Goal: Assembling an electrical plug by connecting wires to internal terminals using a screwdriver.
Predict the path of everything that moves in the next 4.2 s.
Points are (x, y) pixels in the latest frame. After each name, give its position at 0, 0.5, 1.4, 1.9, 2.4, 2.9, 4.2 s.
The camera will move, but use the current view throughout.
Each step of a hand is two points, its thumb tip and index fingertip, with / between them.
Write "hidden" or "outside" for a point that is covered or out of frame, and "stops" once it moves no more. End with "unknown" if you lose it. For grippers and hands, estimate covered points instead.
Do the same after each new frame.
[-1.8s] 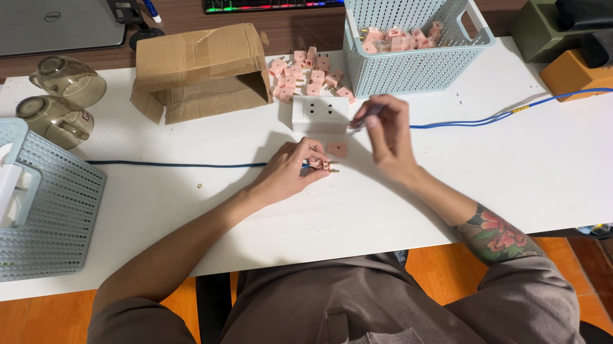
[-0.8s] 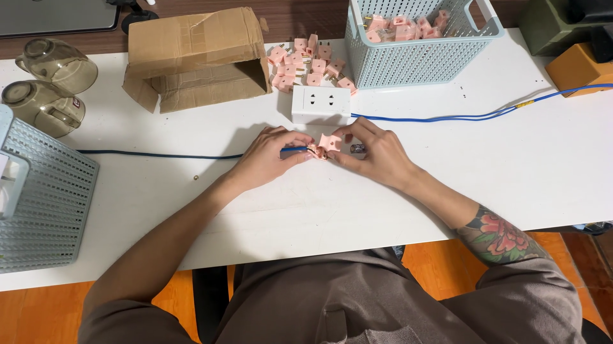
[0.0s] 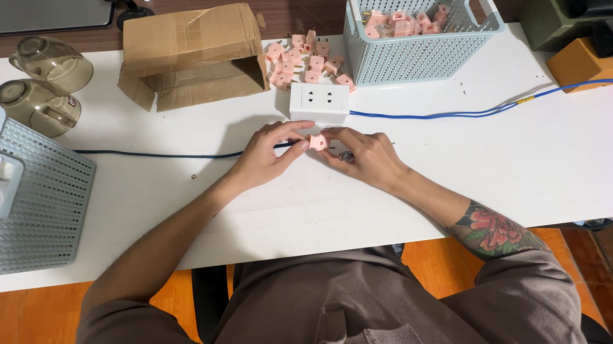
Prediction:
pink two-pin plug body: (316, 143) (316, 141) (300, 125) (303, 131) (311, 141) (319, 144) (306, 124)
pink plug cover: (319, 141) (318, 138) (301, 123) (304, 129) (311, 139) hidden (307, 124)
clear-handled screwdriver: (348, 156) (346, 148) (340, 142) (339, 144) (338, 140) (347, 138) (336, 145)
left hand: (306, 146)/(312, 126) (312, 149)/(314, 132) (297, 130)/(295, 117) (300, 135)/(302, 121) (307, 147)/(312, 131) (317, 148)/(322, 137) (304, 133)/(299, 125)
right hand: (325, 153)/(330, 140) (322, 150)/(325, 139) (324, 145)/(327, 138) (326, 148)/(328, 144) (319, 146)/(322, 135) (322, 141)/(324, 119) (323, 141)/(324, 137)

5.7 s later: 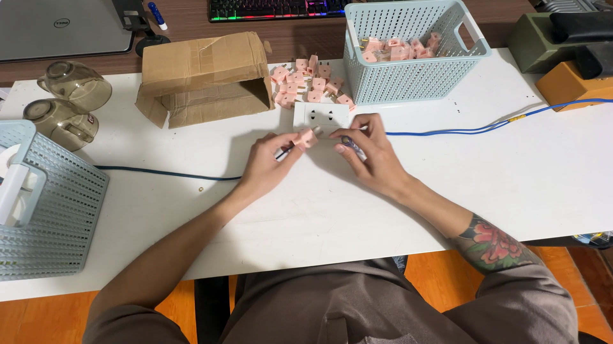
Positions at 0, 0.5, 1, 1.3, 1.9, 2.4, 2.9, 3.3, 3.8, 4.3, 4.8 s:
pink two-pin plug body: (306, 139) (296, 128) (297, 128) (296, 128) (293, 123) (294, 124) (300, 127) (302, 129) (302, 132) stops
pink plug cover: (306, 139) (297, 128) (298, 128) (297, 128) (294, 123) (296, 124) (302, 129) (305, 131) (305, 134) stops
clear-handled screwdriver: (351, 145) (338, 147) (334, 147) (331, 147) (329, 137) (330, 141) (331, 141) (331, 142) (333, 142) (328, 141) (328, 141)
left hand: (303, 149)/(301, 138) (295, 135)/(297, 129) (297, 136)/(297, 129) (296, 137)/(295, 130) (291, 136)/(287, 127) (294, 136)/(289, 128) (298, 142)/(291, 135) (297, 144)/(294, 138) (296, 144)/(295, 139) stops
right hand: (338, 145)/(334, 136) (343, 155)/(343, 138) (335, 155)/(335, 147) (335, 155)/(337, 147) (339, 146)/(337, 140) (337, 147)/(338, 141) (327, 147)/(332, 137) (323, 152)/(327, 134) (330, 147)/(331, 139) (331, 142)/(325, 137) (335, 139)/(325, 139)

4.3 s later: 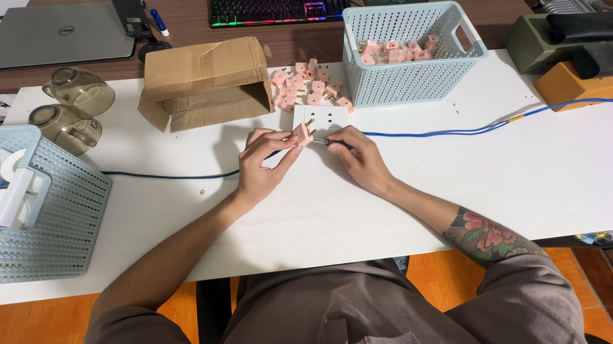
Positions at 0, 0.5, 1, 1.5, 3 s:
pink two-pin plug body: (303, 135) (304, 135) (303, 134) (302, 133) (291, 123)
pink plug cover: (306, 137) (307, 137) (306, 136) (305, 135) (293, 125)
left hand: (297, 147)/(296, 143) (298, 148)/(297, 145) (296, 146)/(295, 142) (295, 146)/(296, 143) (284, 137)/(282, 131)
right hand: (330, 143)/(325, 138) (334, 140)/(324, 141) (332, 143)/(322, 143) (329, 146)/(324, 140) (328, 158)/(325, 149)

